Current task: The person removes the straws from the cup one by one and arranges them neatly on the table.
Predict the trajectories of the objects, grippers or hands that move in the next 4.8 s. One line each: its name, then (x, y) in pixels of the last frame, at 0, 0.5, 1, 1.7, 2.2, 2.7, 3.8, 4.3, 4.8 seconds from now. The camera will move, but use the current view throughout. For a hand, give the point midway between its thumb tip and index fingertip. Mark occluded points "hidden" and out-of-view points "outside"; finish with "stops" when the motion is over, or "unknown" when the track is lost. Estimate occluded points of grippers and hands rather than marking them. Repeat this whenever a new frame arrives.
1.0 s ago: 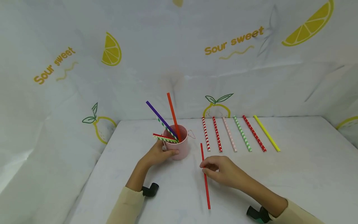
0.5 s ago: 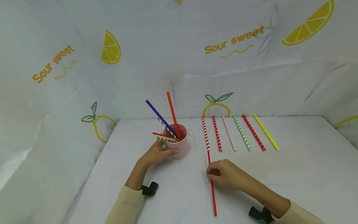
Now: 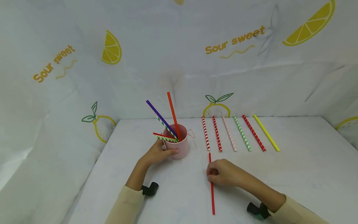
dark green and white striped straw: (167, 128) (167, 128) (167, 128) (167, 128) (166, 127) (165, 133) (168, 130) (170, 126) (174, 119)
right hand: (212, 180) (212, 180) (208, 169) (182, 136) (174, 136) (172, 136) (173, 135) (174, 130) (177, 122)

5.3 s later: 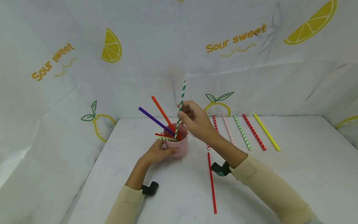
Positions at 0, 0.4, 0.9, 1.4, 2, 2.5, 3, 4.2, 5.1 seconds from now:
dark green and white striped straw: (180, 111) (184, 117) (192, 133) (200, 150) (213, 170) (224, 182) (228, 184) stops
right hand: (182, 112) (187, 114) (194, 127) (201, 147) (213, 166) (224, 179) (228, 181) (223, 168) (181, 135)

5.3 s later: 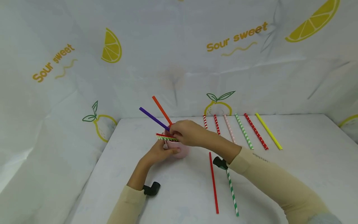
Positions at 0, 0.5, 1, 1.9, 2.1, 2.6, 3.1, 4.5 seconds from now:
white straw with small dots: hidden hidden hidden (172, 139) (172, 139) (171, 132) (173, 128) (187, 119)
right hand: (177, 138) (173, 140) (174, 140) (176, 140) (177, 139) (177, 139) (179, 134) (188, 113)

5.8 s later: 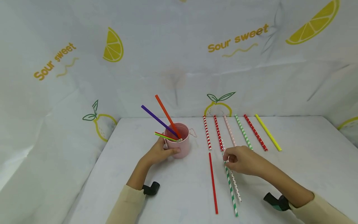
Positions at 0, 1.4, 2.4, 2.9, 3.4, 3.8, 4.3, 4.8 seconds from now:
white straw with small dots: (230, 170) (247, 182) stops
olive green and white striped straw: (179, 141) (179, 141) (179, 141) (179, 140) (178, 139) (178, 135) (179, 133) (187, 124)
right hand: (230, 166) (245, 178) (210, 151) (183, 143) (180, 144) (181, 141) (182, 137) (192, 123)

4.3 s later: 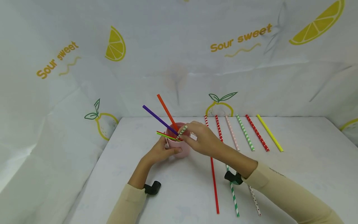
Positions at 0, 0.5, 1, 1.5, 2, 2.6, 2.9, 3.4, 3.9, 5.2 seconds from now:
olive green and white striped straw: (181, 133) (189, 123) (201, 118) (209, 128) (228, 141) (247, 160) (255, 170) (264, 181) (269, 183) (269, 183)
right hand: (184, 137) (194, 123) (206, 116) (213, 126) (228, 136) (243, 151) (250, 161) (259, 171) (263, 172) (265, 170)

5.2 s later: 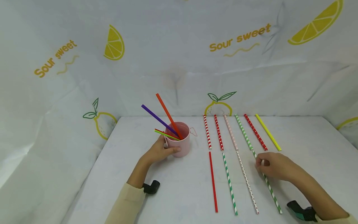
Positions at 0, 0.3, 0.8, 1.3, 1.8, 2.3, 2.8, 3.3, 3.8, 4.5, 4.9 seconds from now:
solid red straw: (166, 134) (166, 134) (166, 134) (166, 134) (166, 134) (166, 134) (169, 133) (168, 130) (168, 127) (172, 119) (176, 114)
right hand: (263, 170) (255, 162) (225, 143) (193, 132) (176, 137) (175, 139) (176, 138) (176, 136) (174, 132) (176, 122) (179, 120)

